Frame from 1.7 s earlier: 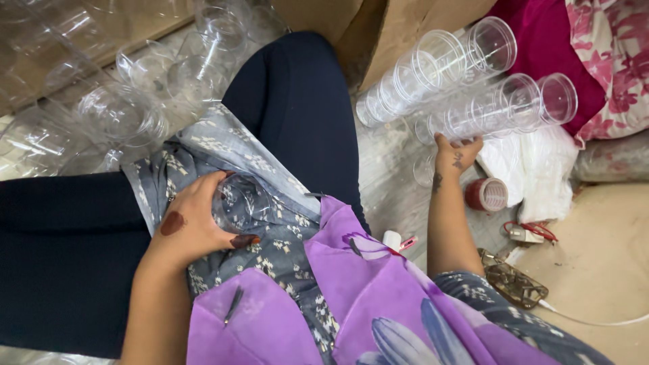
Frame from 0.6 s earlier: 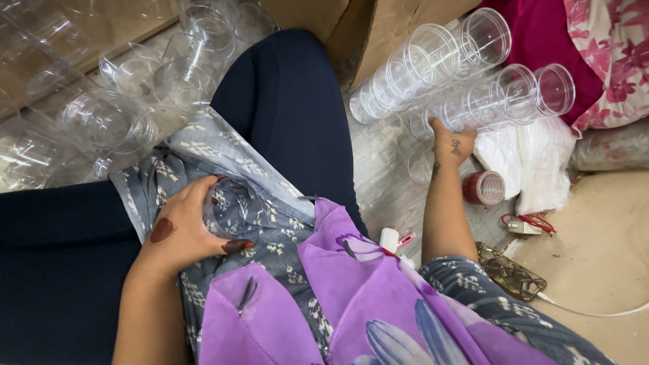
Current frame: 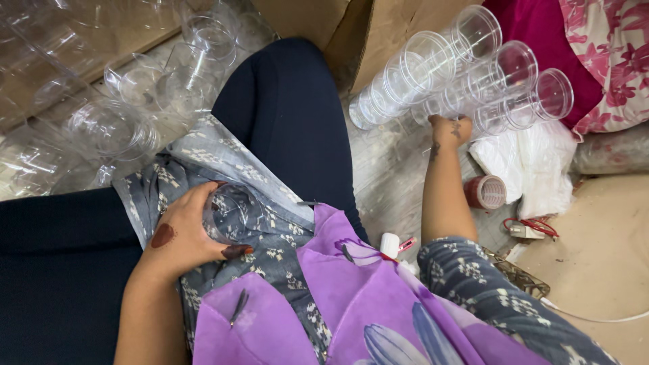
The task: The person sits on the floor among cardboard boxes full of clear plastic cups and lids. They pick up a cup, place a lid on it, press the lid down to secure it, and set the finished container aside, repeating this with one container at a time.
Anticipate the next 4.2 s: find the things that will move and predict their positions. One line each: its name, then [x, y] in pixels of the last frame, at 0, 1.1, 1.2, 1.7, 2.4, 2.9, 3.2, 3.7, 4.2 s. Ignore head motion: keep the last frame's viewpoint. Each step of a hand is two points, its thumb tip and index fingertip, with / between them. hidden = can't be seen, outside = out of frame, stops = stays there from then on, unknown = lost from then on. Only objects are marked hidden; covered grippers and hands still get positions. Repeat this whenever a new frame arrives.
tall stack of clear lidded containers: [396, 86] [396, 86] [396, 86] [396, 74] [445, 114] [511, 145] [518, 141] [476, 151] [476, 151]
tall stack of clear lidded containers: [515, 107] [506, 97] [507, 96] [507, 103] stops
single clear lidded container: [424, 163] [424, 163] [424, 163] [424, 163] [424, 163] [424, 163] [424, 163] [440, 172] [417, 149]
clear plastic cup: [232, 214] [247, 199] [246, 200] [236, 192] [252, 212] [261, 211] [257, 211] [247, 212] [239, 214]
left hand: [250, 250]/[221, 182] [265, 232]/[239, 170] [265, 233]/[239, 170] [253, 225]/[226, 162] [269, 243]/[239, 179] [278, 243]/[245, 179] [276, 246]/[244, 180] [263, 241]/[234, 182] [252, 243]/[235, 187]
right hand: [429, 111]/[457, 112] [450, 110]/[474, 114] [447, 110]/[472, 109] [353, 94]/[416, 82] [397, 121]/[448, 126] [459, 136]/[496, 168] [465, 137]/[494, 164] [422, 187]/[470, 193] [399, 145]/[427, 129]

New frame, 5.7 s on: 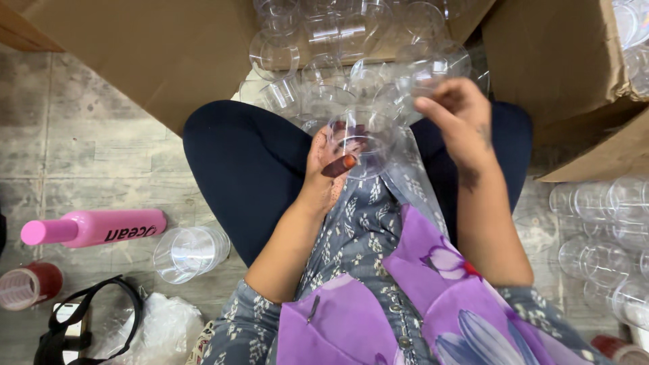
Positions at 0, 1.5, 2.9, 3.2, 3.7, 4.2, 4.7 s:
clear plastic cup: [360, 145] [373, 176] [370, 167] [368, 164] [532, 178] [604, 264] [597, 259]
clear plastic lid: [434, 81] [404, 181] [416, 170] [400, 188] [377, 213] [371, 214] [370, 213]
left hand: [351, 162]/[342, 123] [381, 209]/[373, 145] [396, 201]/[358, 133] [379, 203]/[354, 129] [370, 231]/[381, 192] [361, 220]/[372, 202] [361, 221]/[371, 201]
right hand: [419, 107]/[433, 96] [386, 214]/[395, 151] [415, 175]/[417, 137] [387, 213]/[411, 145] [506, 207]/[577, 172] [588, 257]/outside [596, 244]/outside

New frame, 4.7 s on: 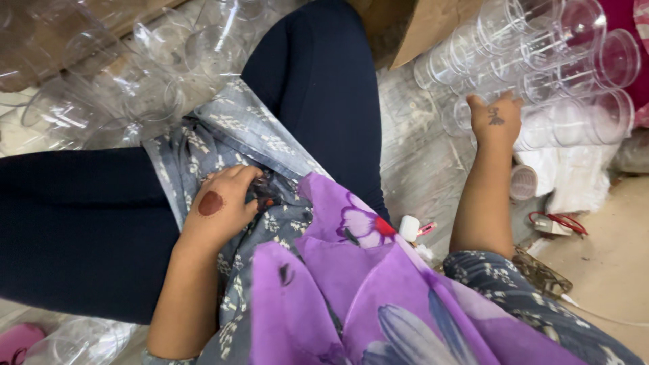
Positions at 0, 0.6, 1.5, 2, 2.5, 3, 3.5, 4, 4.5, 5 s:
clear plastic lid: [264, 188] [231, 151] [270, 88] [275, 88] [262, 122] [270, 180] [300, 185] [319, 175] hidden hidden
clear plastic cup: hidden hidden [75, 97] [133, 110] [178, 125] [244, 190] [274, 196] [297, 184] [498, 111] hidden
clear plastic cup: hidden hidden hidden hidden hidden hidden hidden [157, 124] [171, 107] [127, 101]
left hand: [260, 201]/[258, 176] [253, 153]/[227, 146] [119, 90]/[13, 89] [135, 71]/[94, 59] [191, 143]/[140, 80] [285, 227]/[225, 148] [307, 227]/[259, 173] [312, 212]/[298, 177] [199, 138]/[150, 67] [186, 122]/[125, 66]
right hand: [471, 100]/[513, 95] [434, 86]/[480, 55] [265, 116]/[259, 48] [279, 112]/[257, 50] [268, 167]/[254, 70] [293, 217]/[241, 155] [313, 221]/[265, 145] [329, 210]/[281, 133] [476, 127]/[534, 75] [489, 100]/[537, 72]

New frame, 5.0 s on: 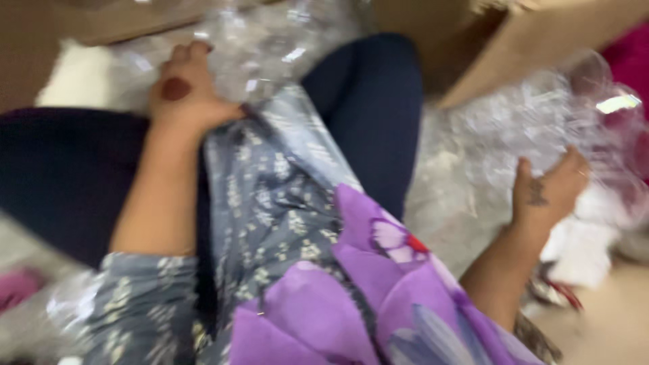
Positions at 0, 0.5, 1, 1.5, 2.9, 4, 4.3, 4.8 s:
clear plastic cup: [208, 81] [121, 60] [94, 38] [116, 44] [199, 51] [177, 59] [192, 68] [194, 68]
clear plastic lid: hidden hidden hidden [210, 89] [242, 49] [228, 64] [246, 64] [242, 70]
left hand: [243, 112]/[205, 48] [63, 43]/outside [43, 22]/outside [69, 13]/outside [245, 84]/[208, 10] [216, 62]/[186, 15] [244, 94]/[192, 25] [245, 79]/[212, 28]
right hand: [521, 162]/[572, 149] [260, 116]/[259, 110] [182, 116]/[178, 50] [205, 106]/[202, 92] [248, 106]/[232, 13] [231, 116]/[209, 27] [247, 107]/[226, 18] [245, 117]/[222, 37]

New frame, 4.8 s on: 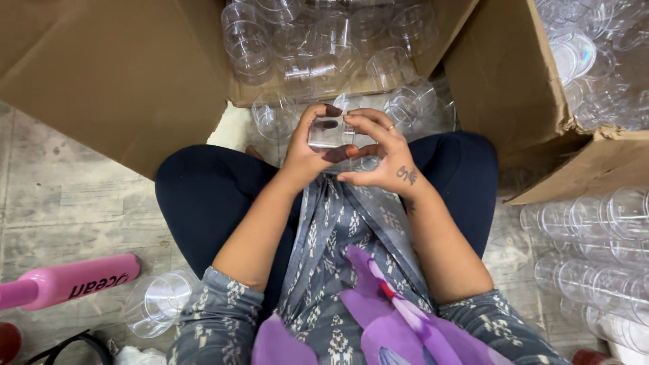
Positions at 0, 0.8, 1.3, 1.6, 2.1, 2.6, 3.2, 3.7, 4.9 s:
clear plastic cup: [331, 142] [339, 151] [339, 158] [341, 165] [345, 171] [345, 173] [342, 173] [343, 181] [351, 211]
clear plastic lid: [351, 144] [359, 151] [352, 157] [353, 164] [357, 170] [357, 172] [355, 172] [356, 181] [360, 210]
left hand: [351, 151]/[335, 112] [344, 187]/[334, 121] [340, 191]/[334, 129] [340, 195]/[332, 137] [345, 199]/[330, 148] [344, 202]/[334, 150] [354, 197]/[335, 150] [335, 214]/[346, 157] [356, 233]/[342, 180]
right hand: [343, 179]/[345, 121] [349, 180]/[345, 126] [346, 189]/[337, 133] [345, 191]/[337, 139] [348, 189]/[338, 143] [352, 192]/[341, 148] [356, 195]/[346, 144] [349, 210]/[340, 161] [358, 241]/[345, 189]

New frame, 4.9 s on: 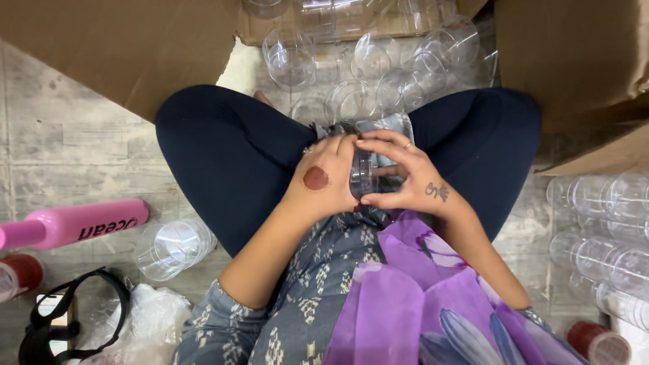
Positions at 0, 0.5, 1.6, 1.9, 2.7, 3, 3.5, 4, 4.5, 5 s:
clear plastic cup: [363, 171] [372, 172] [360, 177] [367, 163] [368, 165] [365, 165] [368, 162] [367, 151] [371, 145] [549, 184]
clear plastic lid: [373, 171] [382, 173] [376, 177] [380, 163] [381, 166] [376, 165] [378, 163] [378, 151] [380, 146] [536, 172]
left hand: [366, 195]/[356, 136] [369, 194]/[359, 142] [360, 212]/[366, 148] [364, 191]/[361, 127] [372, 194]/[366, 130] [366, 194]/[365, 133] [371, 188]/[368, 126] [368, 175]/[371, 120] [377, 168]/[370, 116] [363, 176]/[348, 107]
right hand: [367, 205]/[359, 147] [376, 203]/[373, 138] [377, 209]/[364, 145] [377, 197]/[381, 123] [372, 198]/[373, 128] [370, 201]/[372, 133] [372, 192]/[370, 136] [379, 158]/[378, 116] [374, 160]/[376, 113] [510, 191]/[606, 181]

